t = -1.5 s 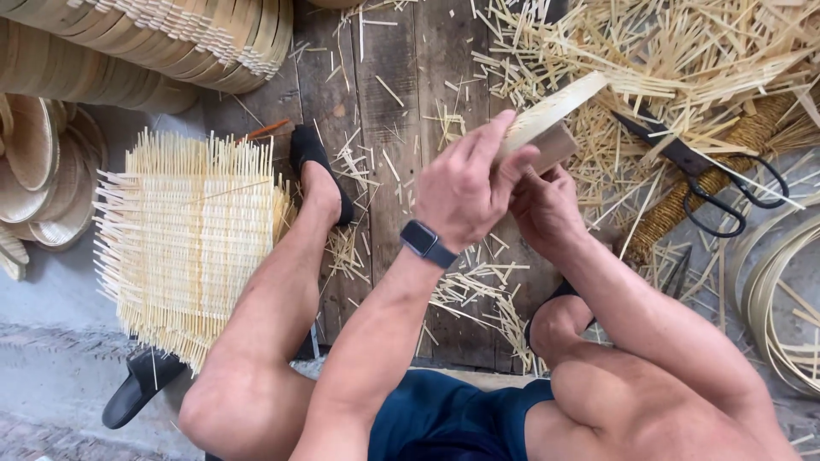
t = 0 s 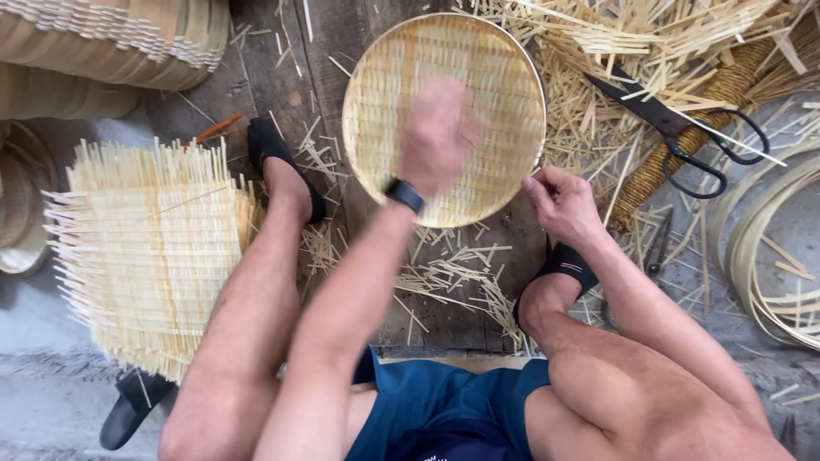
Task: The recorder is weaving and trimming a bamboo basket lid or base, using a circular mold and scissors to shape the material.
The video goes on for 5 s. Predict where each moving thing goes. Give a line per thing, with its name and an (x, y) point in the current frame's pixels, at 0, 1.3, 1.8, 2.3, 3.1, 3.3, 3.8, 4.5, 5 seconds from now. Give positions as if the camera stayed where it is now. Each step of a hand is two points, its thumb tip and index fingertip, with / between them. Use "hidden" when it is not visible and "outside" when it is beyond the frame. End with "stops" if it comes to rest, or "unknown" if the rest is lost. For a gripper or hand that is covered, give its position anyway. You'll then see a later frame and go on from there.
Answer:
woven bamboo mat: (147, 256) (147, 256) (147, 256) (147, 256) (135, 259) (94, 211) (475, 114) (482, 109) (473, 128)
right hand: (525, 185)/(532, 192) (575, 235)/(577, 225) (574, 230)/(575, 223) (576, 228)/(577, 221) (571, 224)/(572, 220) (570, 222)/(572, 216) (596, 100)/(583, 105) (569, 126)/(576, 107) outside

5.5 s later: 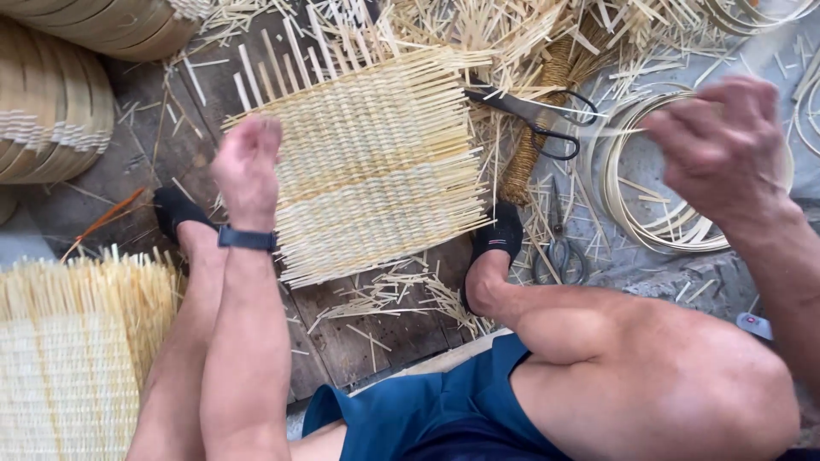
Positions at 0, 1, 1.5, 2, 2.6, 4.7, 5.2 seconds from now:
woven bamboo mat: (365, 164) (365, 164) (365, 164) (365, 164) (365, 164) (366, 144) (359, 154)
bamboo hoop: (724, 160) (375, 111) (353, 130) (356, 157) (357, 159) (368, 144) (360, 154)
left hand: (272, 124)/(258, 115) (253, 175)/(281, 196) (231, 177)/(260, 186) (275, 189)/(265, 188) (282, 190)/(276, 193) unknown
right hand: (669, 121)/(653, 124) outside/(480, 39) (452, 61)/(439, 64) (434, 118)/(422, 88) (423, 119)/(427, 112) (364, 237)/(341, 204) (345, 153)/(333, 132)

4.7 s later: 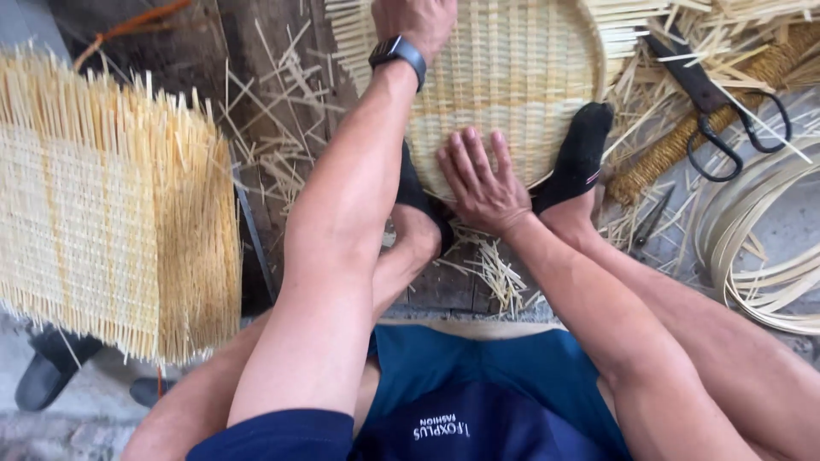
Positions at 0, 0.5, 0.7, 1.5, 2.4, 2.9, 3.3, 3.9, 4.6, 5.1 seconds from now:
dark round wooden mold: hidden hidden hidden hidden hidden hidden (516, 88) (485, 117) (482, 126) (485, 119)
woven bamboo mat: (500, 90) (487, 96) (485, 102) (481, 109) (473, 72) (466, 117) (511, 93) (482, 121) (479, 129) (483, 119)
bamboo hoop: (500, 90) (486, 99) (484, 110) (480, 111) (473, 72) (466, 117) (512, 87) (482, 118) (479, 126) (483, 119)
large black scissors: (702, 92) (702, 92) (702, 92) (702, 92) (702, 92) (702, 92) (702, 92) (656, 117) (695, 87) (639, 168)
right hand: (446, 193)/(441, 150) (474, 92)/(473, 60) outside outside/(548, 47) (816, 120)/(819, 132) (564, 106)/(576, 120) (687, 76)/(634, 78) (674, 178)/(701, 148) (636, 131)/(627, 149) (616, 179)/(639, 195)

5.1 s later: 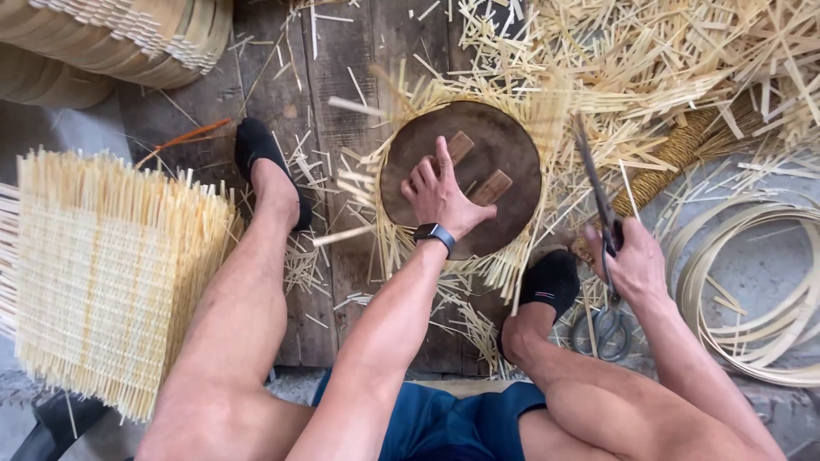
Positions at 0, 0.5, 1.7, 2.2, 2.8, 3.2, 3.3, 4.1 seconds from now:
dark round wooden mold: (460, 179) (463, 177) (467, 191) (465, 187) (457, 190) (447, 192) (450, 184) (446, 192)
woven bamboo mat: (460, 179) (462, 178) (461, 190) (458, 187) (452, 190) (443, 191) (446, 183) (442, 190)
bamboo hoop: (460, 179) (462, 177) (465, 191) (462, 187) (455, 190) (445, 192) (448, 184) (444, 192)
large black scissors: (606, 218) (578, 184) (547, 149) (547, 150) (570, 159) (548, 151) (555, 146) (523, 144)
left hand: (491, 212)/(438, 135) (493, 214)/(438, 136) (459, 245)/(478, 151) (486, 226)/(446, 147) (447, 249)/(473, 161) (456, 246)/(461, 159) (474, 239)/(456, 155) (454, 248)/(470, 178)
right hand: (583, 228)/(608, 242) (587, 201)/(608, 210) (573, 169)/(600, 155) (566, 168)/(595, 158) (584, 177)/(607, 184) (568, 164)/(587, 165) (573, 169)/(592, 173) (541, 167)/(574, 146)

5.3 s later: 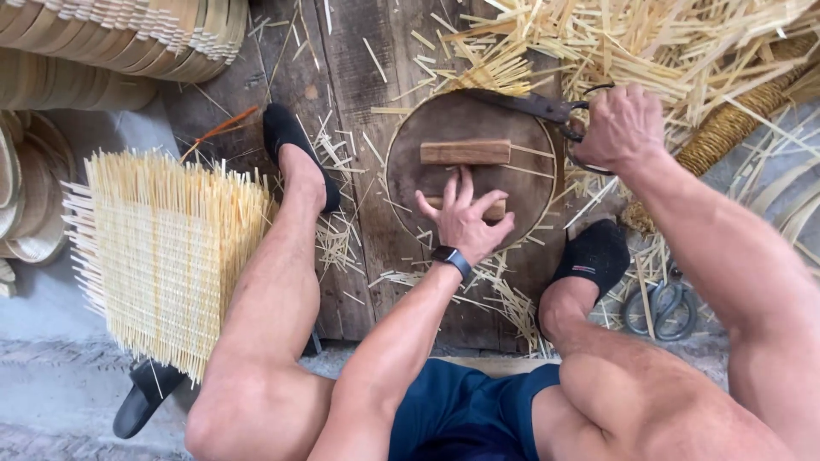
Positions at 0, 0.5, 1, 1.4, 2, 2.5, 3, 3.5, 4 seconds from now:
dark round wooden mold: (471, 172) (479, 168) (481, 173) (474, 177) (475, 177) (467, 170) (485, 169) (492, 180) (496, 179)
bamboo hoop: (471, 172) (479, 168) (481, 173) (474, 177) (475, 177) (467, 170) (485, 169) (492, 180) (496, 179)
large black scissors: (553, 111) (562, 106) (563, 110) (590, 117) (564, 109) (669, 110) (728, 76) (593, 129) (705, 100)
left hand: (510, 221)/(502, 202) (492, 236)/(496, 218) (470, 236)/(477, 225) (520, 204)/(466, 143) (512, 215)/(477, 139) (509, 164)/(431, 143) (494, 228)/(509, 128) (501, 236)/(520, 135) (508, 99)/(498, 84)
right hand: (588, 138)/(618, 112) (593, 131)/(630, 100) (596, 129)/(630, 98) (612, 142)/(650, 111) (587, 132)/(626, 113) (677, 129)/(718, 143) (700, 98)/(745, 131) (615, 138)/(650, 140) (670, 155)/(718, 125)

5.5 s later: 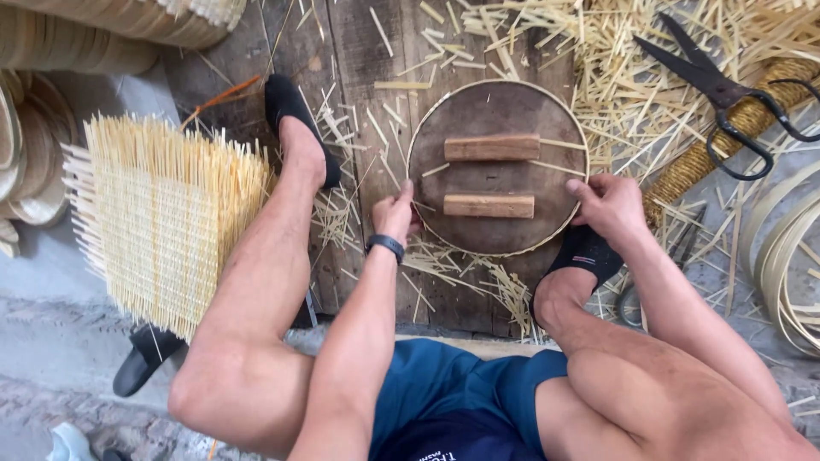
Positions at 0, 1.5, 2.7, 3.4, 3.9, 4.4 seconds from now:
dark round wooden mold: (497, 168) (495, 125) (485, 120) stops
woven bamboo mat: hidden (465, 106) (432, 123) (477, 93) hidden hidden
bamboo hoop: (497, 168) (467, 103) (432, 123) (477, 93) hidden hidden
left hand: (408, 179)/(407, 198) (446, 188)/(425, 147) (324, 44)/(352, 76) (490, 202)/(503, 179) outside unknown
right hand: (569, 184)/(579, 191) (479, 158)/(500, 129) (582, 186)/(540, 186) (548, 219)/(556, 223) (561, 218)/(569, 221) (566, 217)/(573, 221)

